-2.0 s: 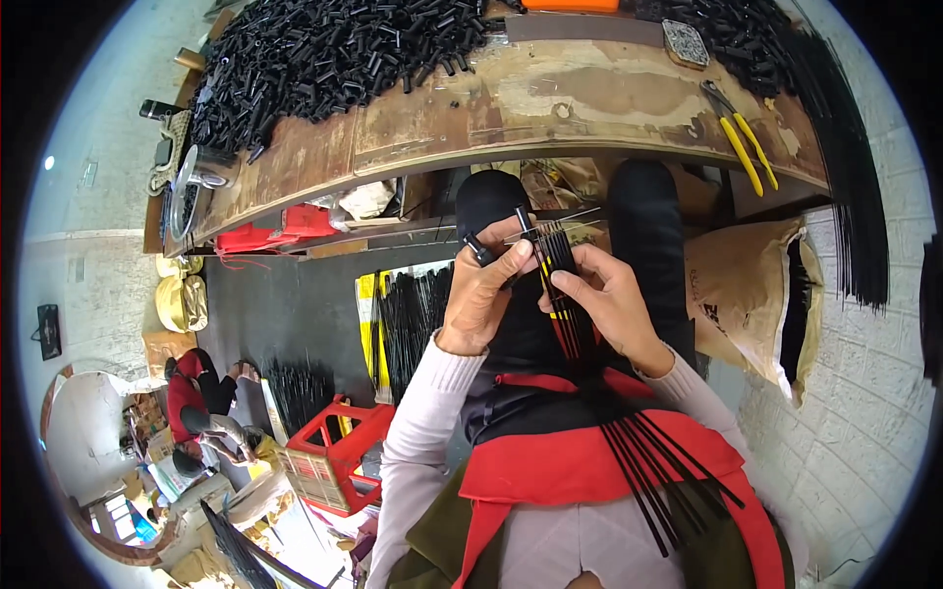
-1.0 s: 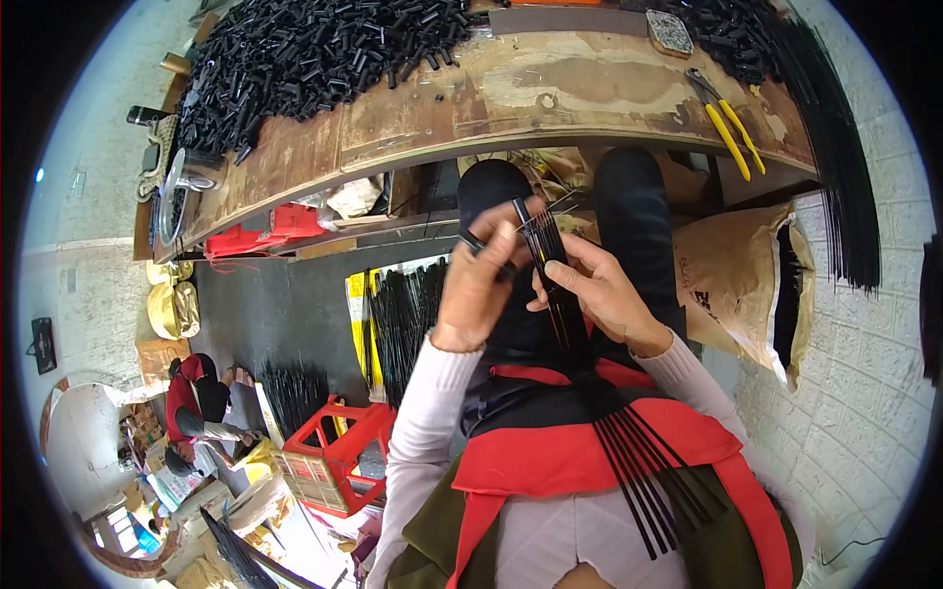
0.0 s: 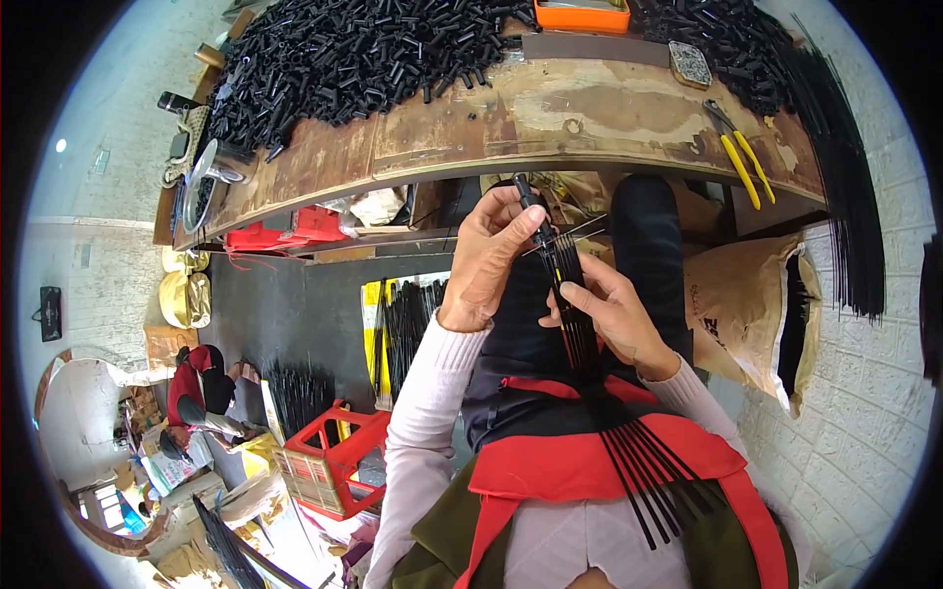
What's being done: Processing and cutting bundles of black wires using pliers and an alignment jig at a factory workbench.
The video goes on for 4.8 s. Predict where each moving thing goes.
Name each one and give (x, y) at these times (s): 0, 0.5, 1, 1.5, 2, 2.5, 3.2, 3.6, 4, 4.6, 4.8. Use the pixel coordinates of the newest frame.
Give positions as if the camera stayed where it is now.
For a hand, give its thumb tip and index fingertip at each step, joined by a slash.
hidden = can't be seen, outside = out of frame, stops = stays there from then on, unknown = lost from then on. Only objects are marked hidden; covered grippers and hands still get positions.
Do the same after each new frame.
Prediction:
bundle of black wire ribs: (589, 371) (589, 372) (587, 367) (587, 368) (587, 372) (587, 373) (582, 367) (566, 311) (533, 300) (530, 266) (524, 265)
black plastic tube sleeve: (530, 203) (532, 204) (530, 202) (527, 199) (529, 204) (531, 205) (522, 212) (519, 204) (502, 201) (494, 188) (488, 186)
left hand: (533, 210)/(533, 195) (533, 212)/(534, 189) (541, 214)/(534, 197) (534, 212)/(524, 190) (535, 223)/(528, 195) (535, 267)/(508, 196) (527, 252)/(515, 188) (534, 259)/(527, 226) (520, 252)/(515, 219) (516, 236)/(512, 203) (510, 233)/(505, 201)
right hand: (565, 287)/(549, 265) (564, 286)/(548, 266) (562, 284)/(547, 264) (561, 283)/(547, 265) (564, 282)/(549, 258) (561, 281)/(545, 258) (558, 283)/(538, 269) (558, 278)/(537, 250) (546, 277)/(540, 259) (541, 259)/(535, 250) (537, 256)/(533, 248)

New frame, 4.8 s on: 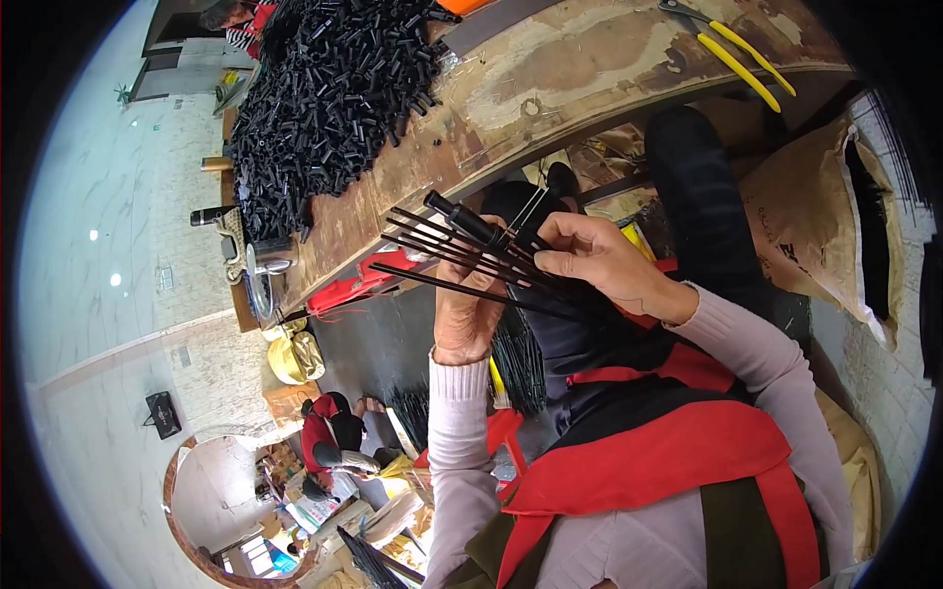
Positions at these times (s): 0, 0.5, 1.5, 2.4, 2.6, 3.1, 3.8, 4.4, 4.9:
black plastic tube sleeve: (461, 218) (464, 225) (501, 195) (506, 195) (503, 190) (494, 189) (486, 189) (485, 200) (492, 222)
left hand: (494, 260)/(490, 220) (493, 268)/(495, 224) (545, 253)/(526, 234) (564, 256)/(545, 233) (565, 253)/(550, 229) (539, 246)/(529, 236) (529, 246)/(524, 232) (539, 243)/(529, 229) (548, 254)/(540, 237)
right hand: (539, 265)/(534, 257) (539, 261)/(533, 257) (620, 178)/(601, 156) (521, 238)/(488, 193) (522, 231)/(486, 176) (564, 274)/(564, 243) (555, 248)/(547, 237) (562, 258)/(562, 249) (560, 257)/(559, 247)

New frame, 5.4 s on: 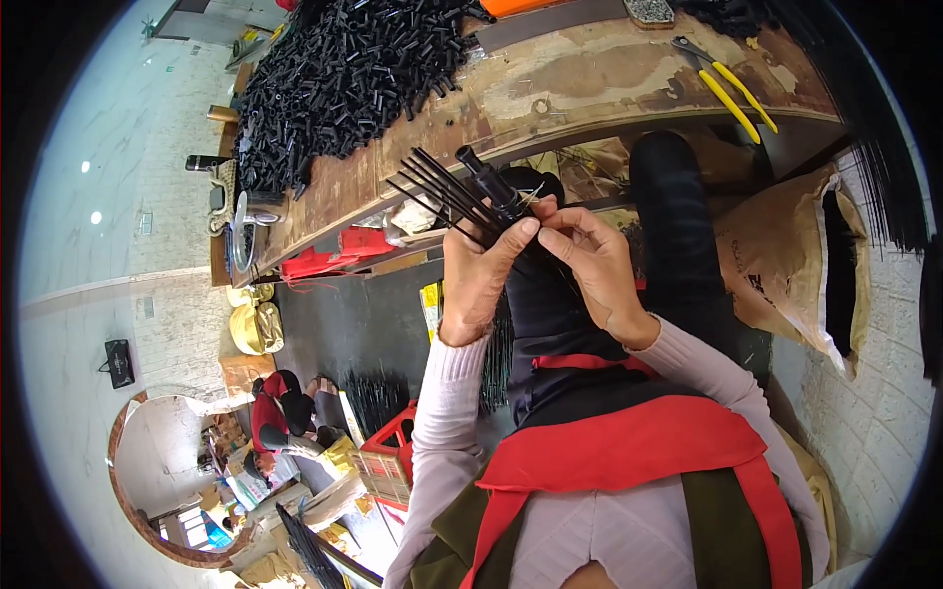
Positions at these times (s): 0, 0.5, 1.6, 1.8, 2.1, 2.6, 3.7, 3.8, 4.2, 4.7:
bundle of black wire ribs: (513, 243) (504, 241) (505, 242) (506, 240) (521, 224) (562, 194) (554, 253) (553, 253) (522, 248) (538, 258)
black plastic tube sleeve: (488, 180) (483, 180) (488, 184) (488, 183) (509, 178) (562, 158) (549, 205) (550, 201) (510, 210) (529, 206)
yellow-handled pliers: (723, 85) (723, 85) (723, 85) (723, 85) (723, 85) (710, 77) (661, 262) (659, 259) (664, 249) (641, 255)
left hand: (539, 222)/(534, 203) (532, 225)/(529, 203) (530, 220)/(538, 209) (532, 223)/(542, 216) (551, 210)/(559, 201) (589, 191)/(598, 196) (599, 255)/(614, 221) (599, 260)/(610, 219) (554, 249)/(574, 208) (581, 259)/(595, 217)
right hand: (546, 236)/(542, 223) (536, 240)/(537, 230) (541, 235)/(523, 226) (543, 231)/(512, 225) (557, 227)/(533, 212) (721, 96)/(729, 68) (666, 273)/(635, 236) (665, 272)/(635, 233) (684, 259)/(647, 215) (664, 259)/(620, 215)

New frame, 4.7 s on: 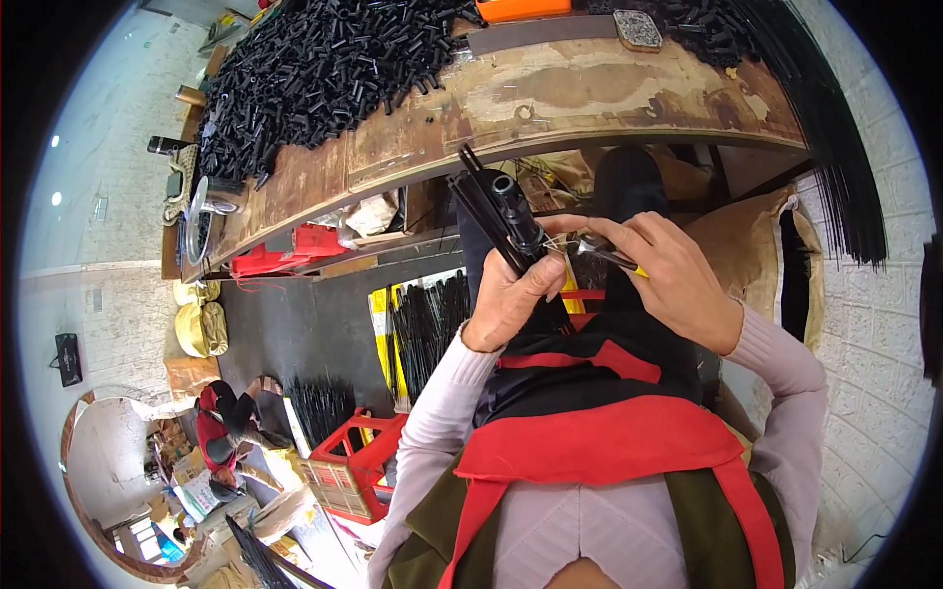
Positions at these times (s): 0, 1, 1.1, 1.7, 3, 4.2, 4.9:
black plastic tube sleeve: (513, 206) (514, 195) (515, 197) (543, 244) (526, 218) (518, 220) (505, 195)
yellow-handled pliers: (619, 259) (607, 255) (608, 256) (637, 316) (633, 307) (617, 281) (617, 258)
left hand: (565, 259)/(574, 222) (558, 244)/(571, 213) (559, 246)/(571, 214) (571, 291)/(593, 253) (554, 267)/(585, 238) (559, 267)/(566, 271) (544, 234)/(549, 218)
right hand: (636, 265)/(598, 220) (625, 263)/(591, 216) (625, 265)/(591, 217) (623, 351)/(612, 321) (636, 342)/(627, 312) (604, 308)/(625, 331) (632, 279)/(596, 240)

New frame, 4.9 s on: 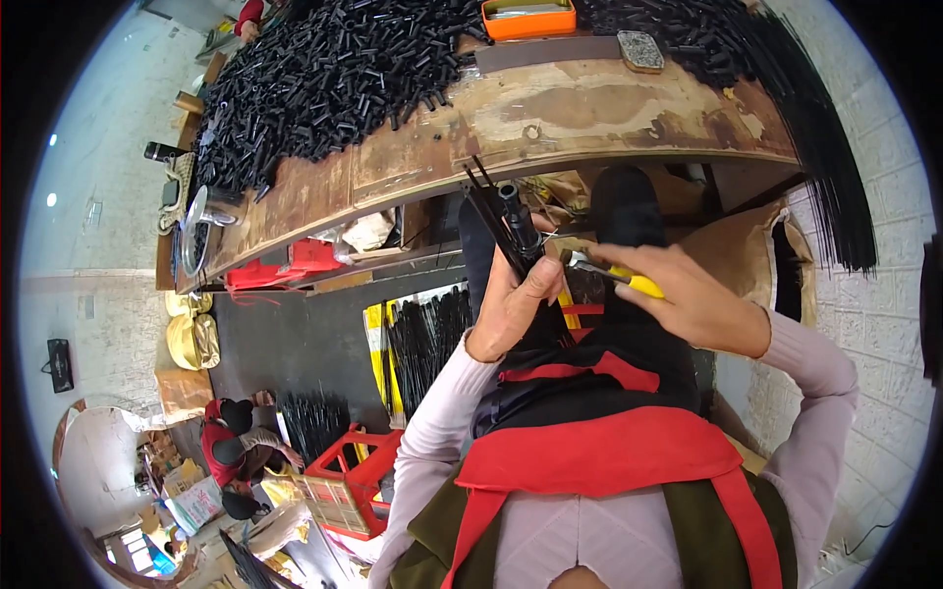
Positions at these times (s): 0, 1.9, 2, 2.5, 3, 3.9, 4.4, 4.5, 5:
bundle of black wire ribs: (523, 265) (553, 216) (557, 232) (571, 266) (516, 263) (516, 277) (551, 212) (559, 202) (556, 216)
black plastic tube sleeve: (516, 215) (560, 168) (569, 189) (584, 210) (529, 238) (526, 251) (549, 174) (559, 167) (554, 177)
yellow-handled pliers: (625, 275) (660, 198) (658, 234) (678, 282) (622, 312) (622, 299) (654, 79) (646, 63) (645, 30)
left hand: (554, 253)/(557, 238) (583, 213)/(572, 179) (589, 232)/(594, 204) (610, 264)/(614, 240) (563, 289)/(581, 253) (563, 308)/(557, 284) (566, 196)/(582, 195) (574, 189)/(590, 192) (572, 198)/(587, 205)
right hand: (636, 295)/(601, 258) (670, 221)/(656, 198) (667, 273)/(645, 249) (667, 304)/(634, 270) (629, 352)/(615, 314) (611, 315)/(627, 345) (661, 92)/(660, 83) (657, 70)/(655, 61) (634, 43)/(640, 48)

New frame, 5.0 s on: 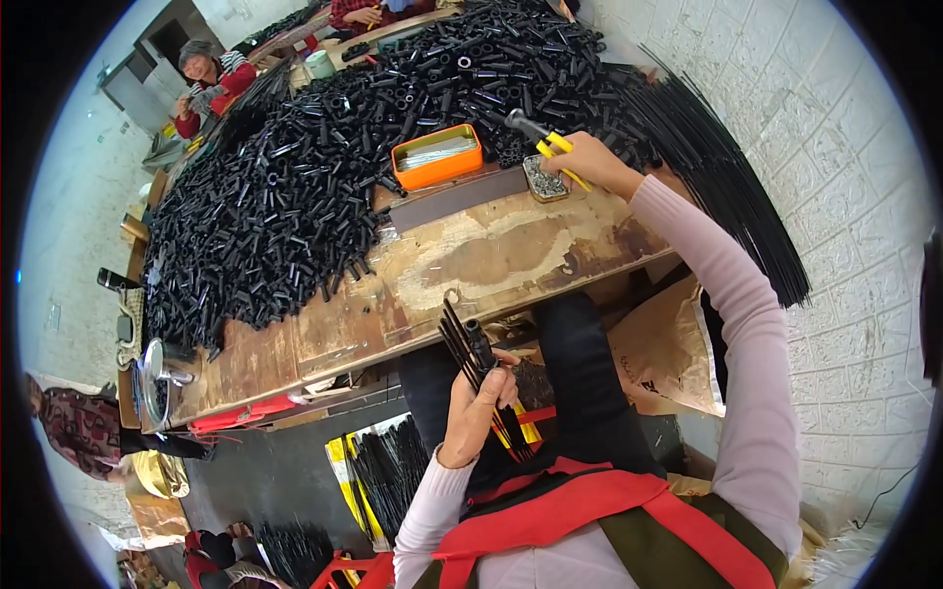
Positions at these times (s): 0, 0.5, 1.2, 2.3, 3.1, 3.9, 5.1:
bundle of black wire ribs: (486, 381) (467, 428) (468, 417) (466, 444) (452, 436) (459, 431) (435, 420)
black plastic tube sleeve: (479, 345) (454, 389) (454, 382) (459, 406) (445, 399) (468, 408) (423, 380)
yellow-handled pliers: (551, 146) (565, 147) (542, 271) (527, 383) (547, 404) (561, 426) (520, 326)
left hand: (497, 365)/(513, 361) (480, 418)/(497, 404) (479, 408)/(497, 394) (448, 451)/(489, 378) (432, 436)/(485, 371) (456, 439)/(509, 403) (413, 407)/(451, 359)
right hand: (542, 165)/(548, 166) (535, 152)/(537, 158) (524, 287)/(512, 286) (500, 421)/(490, 414) (545, 416)/(544, 415) (553, 443)/(581, 449) (521, 348)/(501, 305)

